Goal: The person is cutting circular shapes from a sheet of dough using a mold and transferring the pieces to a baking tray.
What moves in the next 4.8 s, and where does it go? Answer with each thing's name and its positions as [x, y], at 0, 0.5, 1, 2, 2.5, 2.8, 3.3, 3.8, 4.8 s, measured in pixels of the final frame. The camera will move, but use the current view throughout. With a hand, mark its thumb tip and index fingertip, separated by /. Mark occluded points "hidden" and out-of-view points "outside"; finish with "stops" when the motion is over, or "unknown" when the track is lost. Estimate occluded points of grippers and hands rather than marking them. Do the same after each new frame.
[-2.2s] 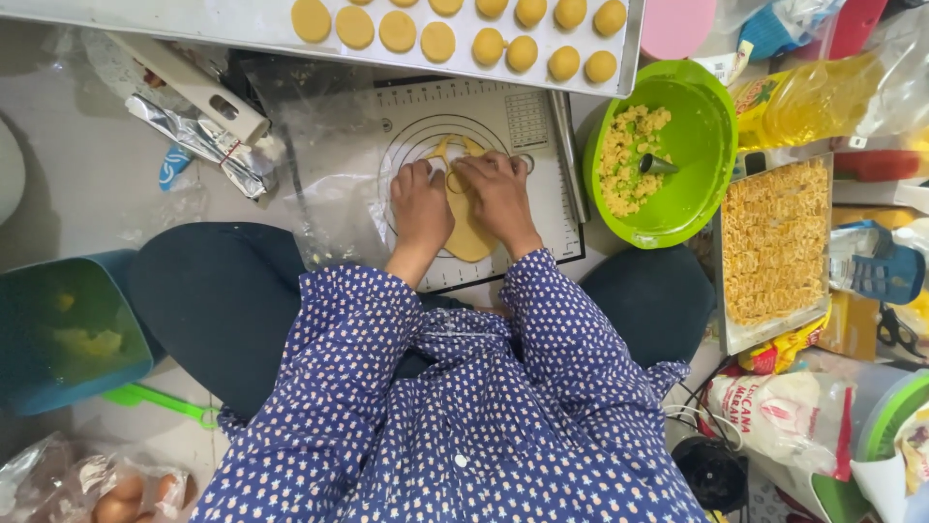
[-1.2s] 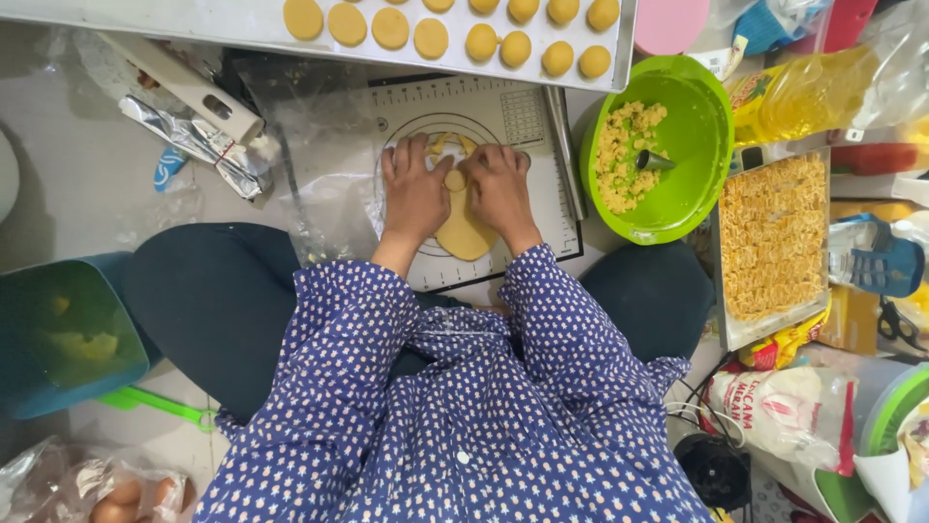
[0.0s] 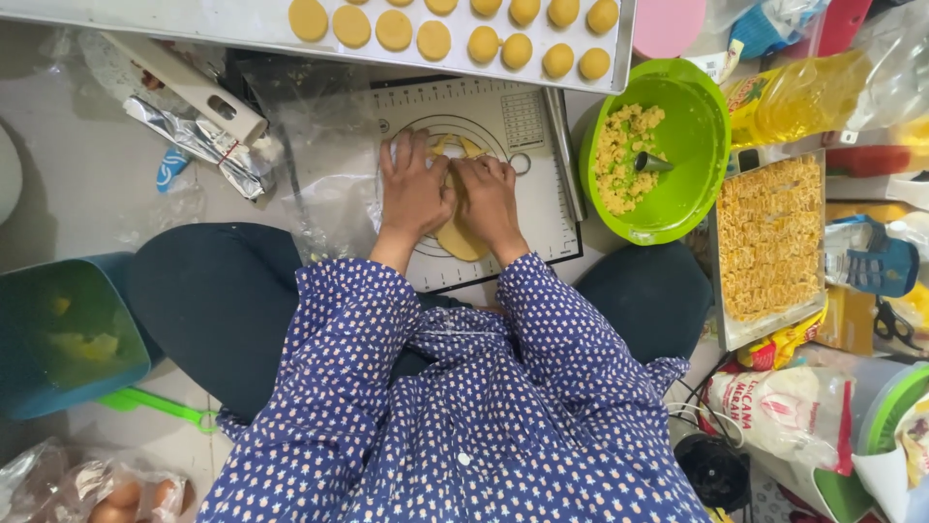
small metal ring cutter: [520, 164] [520, 164] [520, 164] [503, 166] [456, 179] [456, 179] [454, 178] [453, 178] [447, 159]
round yellow dough disc: [455, 179] [455, 179] [455, 179] [455, 179] [455, 179] [455, 179] [455, 179] [455, 179] [447, 158]
left hand: [447, 191]/[445, 165] [427, 169]/[423, 147] [426, 167]/[424, 148] [449, 161]/[416, 121] [439, 168]/[422, 148] [443, 177]/[425, 149] [439, 181]/[421, 142] [439, 183]/[421, 138] [420, 153]/[415, 135]
right hand: [465, 184]/[450, 163] [462, 185]/[449, 170] [455, 191]/[445, 162] [501, 173]/[508, 143] [457, 195]/[453, 159] [456, 193]/[455, 158] [459, 189]/[454, 169] [459, 188]/[455, 170] [449, 174]/[445, 145]

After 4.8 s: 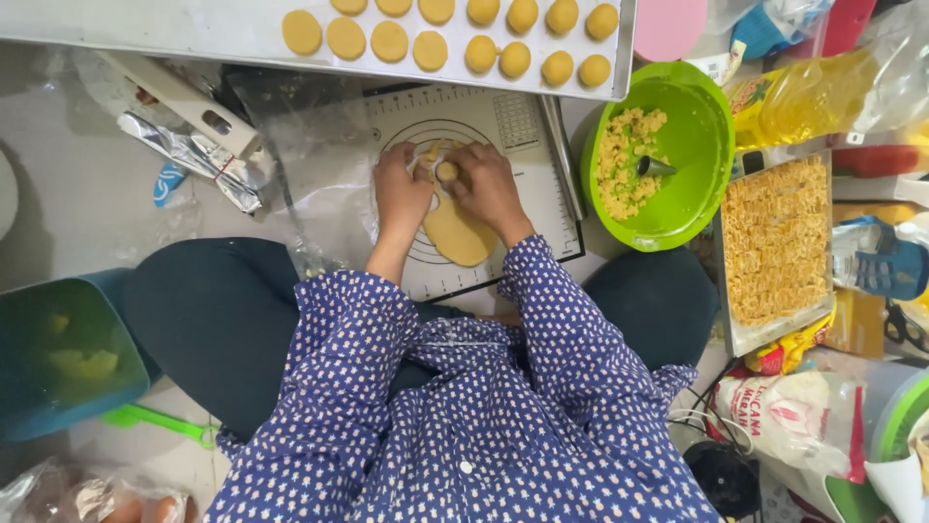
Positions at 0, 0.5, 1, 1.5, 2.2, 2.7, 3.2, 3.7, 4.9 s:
small metal ring cutter: [447, 171] [453, 180] [449, 192] [443, 190] [407, 189] [425, 179] [504, 181] [481, 199] [478, 199]
round yellow dough disc: [447, 171] [451, 180] [443, 192] [395, 128] outside stops
left hand: [420, 167]/[414, 149] [459, 173]/[451, 163] [459, 185]/[456, 169] [436, 176]/[441, 173] outside outside [385, 150]/[397, 125] [458, 202]/[421, 155] [468, 199]/[407, 146]
right hand: [449, 186]/[444, 158] [449, 201]/[449, 165] [445, 209]/[456, 169] [425, 196]/[423, 166] [401, 192]/[400, 175] [423, 178]/[418, 165] [500, 191]/[511, 161] [475, 213]/[486, 175] [488, 195]/[497, 187]

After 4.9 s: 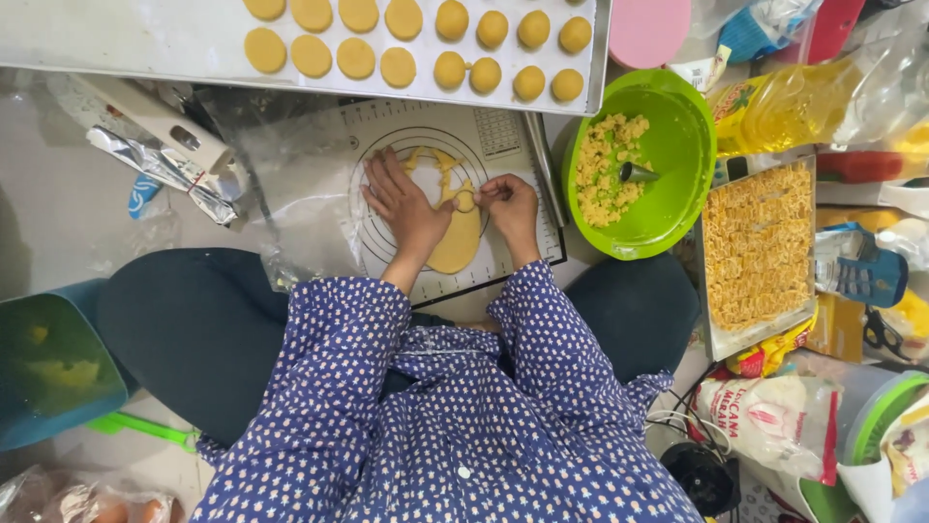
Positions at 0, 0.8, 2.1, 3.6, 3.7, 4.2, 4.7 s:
small metal ring cutter: [464, 200] [465, 200] [477, 194] [448, 195] [451, 193] [463, 179] [413, 192]
round yellow dough disc: [464, 200] [464, 200] [477, 194] [440, 190] [441, 188] [425, 170] outside
left hand: [454, 202]/[390, 149] [442, 196]/[387, 149] [441, 192]/[390, 148] [455, 187]/[449, 168] [460, 187]/[445, 163] [435, 170]/[425, 148] outside
right hand: [474, 197]/[483, 189] [461, 210]/[477, 188] [469, 209]/[493, 178] [455, 210]/[442, 173] [454, 205]/[444, 172] [456, 193]/[468, 163] [410, 208]/[410, 182]

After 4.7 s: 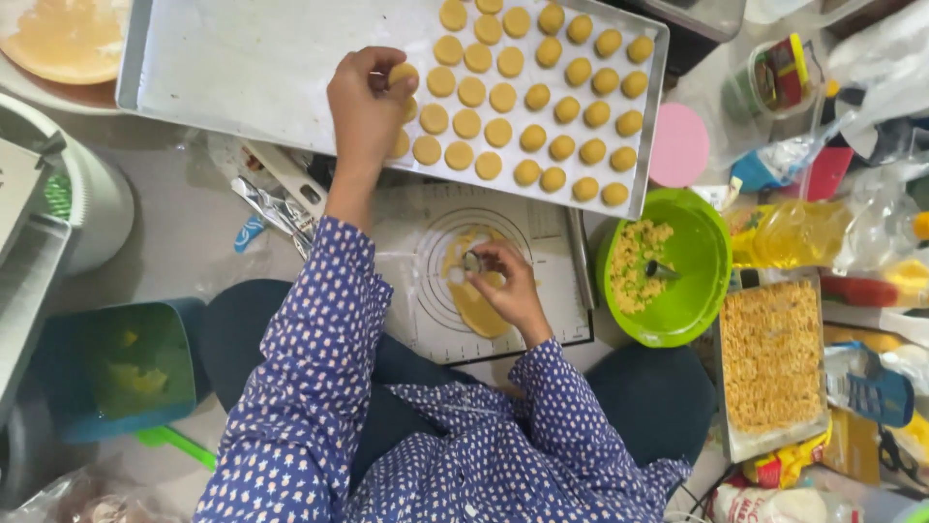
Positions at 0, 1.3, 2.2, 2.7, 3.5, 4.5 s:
small metal ring cutter: [473, 261] [538, 259] [468, 287] stops
left hand: [410, 78]/[404, 59] [426, 243]/[427, 228] [456, 277]/[443, 263] [461, 286]/[445, 267] [460, 289]/[444, 270] [454, 290]/[444, 270]
right hand: [468, 274]/[473, 253] [534, 271]/[547, 249] [468, 301]/[469, 277] [470, 299]/[471, 278] [482, 288]/[479, 277] [475, 287]/[477, 281]

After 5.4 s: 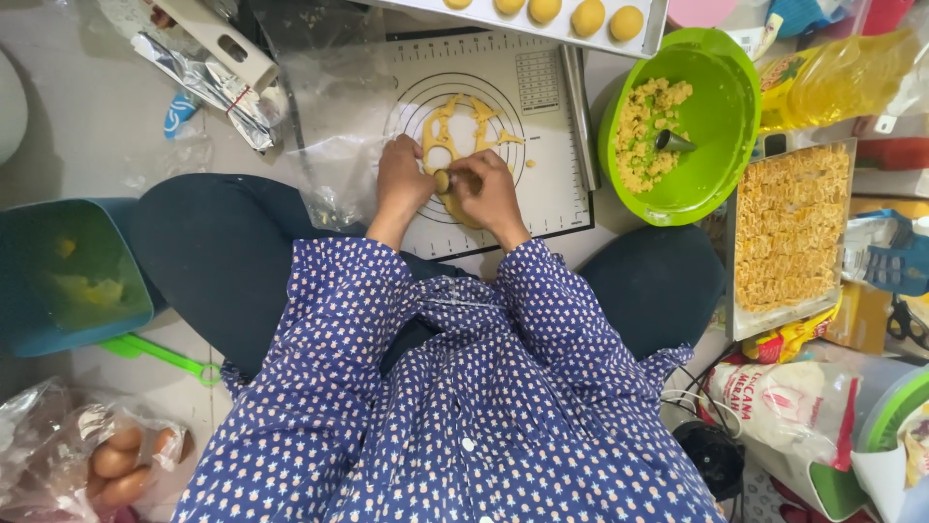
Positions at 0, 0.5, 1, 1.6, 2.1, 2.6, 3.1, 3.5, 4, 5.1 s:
small metal ring cutter: [443, 180] [450, 166] [450, 158] [454, 161] [455, 160] [456, 154] [455, 155] [485, 124] [403, 105] [471, 137]
round yellow dough disc: [441, 180] [450, 171] [448, 158] [451, 164] [449, 158] [448, 152] [446, 153] [424, 133] outside hidden
left hand: [426, 184]/[420, 159] [447, 163]/[441, 142] [457, 158]/[445, 138] [449, 150]/[449, 139] [461, 165]/[452, 136] [461, 147]/[453, 133] [451, 145]/[449, 134] [427, 125]/[426, 114] outside [350, 41]/[348, 11]
right hand: [456, 181]/[451, 170] [456, 167]/[455, 150] [449, 176]/[448, 142] [446, 175]/[449, 141] [450, 172]/[449, 141] [447, 171]/[450, 136] [441, 174]/[446, 139] [476, 140]/[495, 112] [399, 130]/[406, 86] [463, 153]/[475, 117]

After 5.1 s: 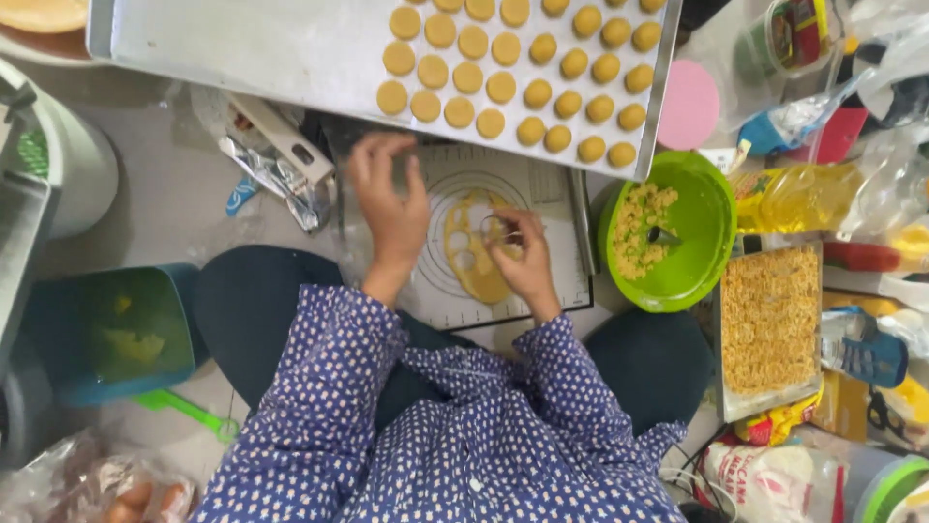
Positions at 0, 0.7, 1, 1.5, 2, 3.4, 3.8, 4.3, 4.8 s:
small metal ring cutter: [493, 228] [485, 249] stops
left hand: [408, 159]/[412, 141] [463, 245]/[454, 214] [478, 247]/[452, 206] [474, 248]/[447, 204] [472, 249]/[442, 199] [465, 250]/[439, 197] [463, 245]/[437, 200] [462, 239]/[441, 202] [466, 246]/[444, 203]
right hand: [486, 240]/[498, 212] [486, 264]/[488, 239] [490, 263]/[488, 238] [487, 255]/[490, 241] [484, 257]/[487, 247] [485, 258]/[489, 241] [481, 258]/[487, 242] [485, 260]/[489, 243] [485, 258]/[490, 251]

